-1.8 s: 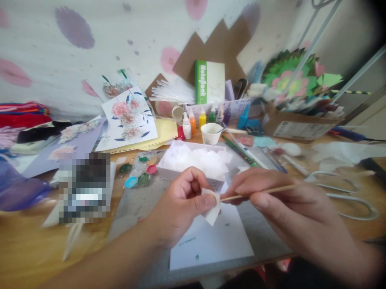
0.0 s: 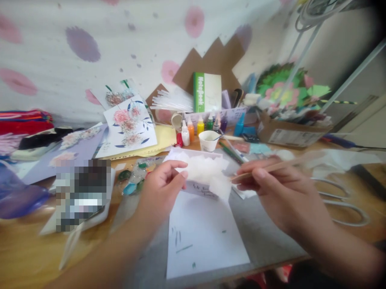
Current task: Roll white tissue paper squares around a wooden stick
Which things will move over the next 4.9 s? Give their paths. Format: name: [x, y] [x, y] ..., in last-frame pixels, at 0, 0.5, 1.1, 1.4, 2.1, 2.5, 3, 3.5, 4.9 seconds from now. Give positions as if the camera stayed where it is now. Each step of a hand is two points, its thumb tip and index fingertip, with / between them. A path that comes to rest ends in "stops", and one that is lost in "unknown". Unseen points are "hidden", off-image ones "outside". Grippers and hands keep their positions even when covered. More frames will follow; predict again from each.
thin wooden stick: [268, 169] [258, 188] [254, 196] [253, 194] [254, 196] [261, 198] [295, 199] [261, 193] [159, 197]
white tissue paper square: [220, 187] [208, 205] [208, 209] [208, 210] [209, 216] [210, 216] [216, 211] [208, 208] hidden
left hand: [188, 172]/[187, 168] [212, 198]/[209, 205] [214, 200]/[209, 208] [213, 205]/[210, 210] [213, 210]/[211, 218] [214, 210]/[213, 216] [209, 202]/[202, 223] [201, 205]/[201, 213] [58, 246]/[78, 230]
right hand: [252, 171]/[250, 174] [243, 192]/[234, 195] [240, 198]/[227, 203] [240, 196]/[229, 201] [237, 199]/[227, 205] [236, 206]/[229, 212] [254, 206]/[244, 214] [228, 200]/[219, 209] [135, 204]/[123, 220]

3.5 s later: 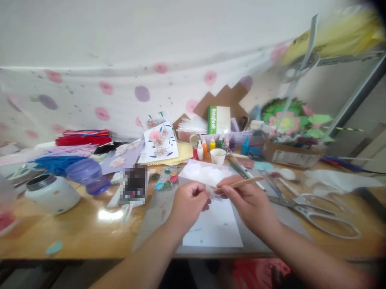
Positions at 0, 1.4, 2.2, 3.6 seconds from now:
thin wooden stick: [241, 183] [186, 180] [187, 185] [191, 183]
left hand: [208, 193]/[208, 198] [123, 210]/[131, 204] [128, 208]/[132, 196] [127, 204]/[132, 197]
right hand: [222, 185]/[218, 192] [172, 184]/[167, 190] [176, 187]/[171, 189] [177, 185]/[173, 188]

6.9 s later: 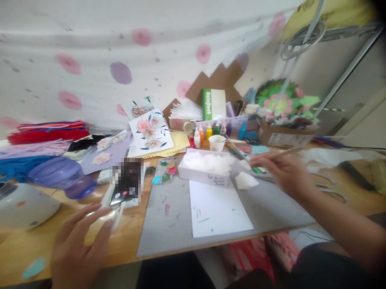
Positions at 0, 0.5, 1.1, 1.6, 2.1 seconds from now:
thin wooden stick: [279, 156] [235, 174] [189, 194] [187, 197] hidden
white tissue paper square: [219, 184] [177, 199] [174, 205] stops
left hand: [112, 217]/[111, 209] [111, 207]/[114, 201] [116, 203]/[121, 197] [122, 206]/[128, 198] [108, 202]/[111, 192]
right hand: [257, 158]/[252, 165] [179, 194]/[179, 201] [179, 201]/[176, 209] [180, 204]/[174, 207] [180, 201]/[175, 204]

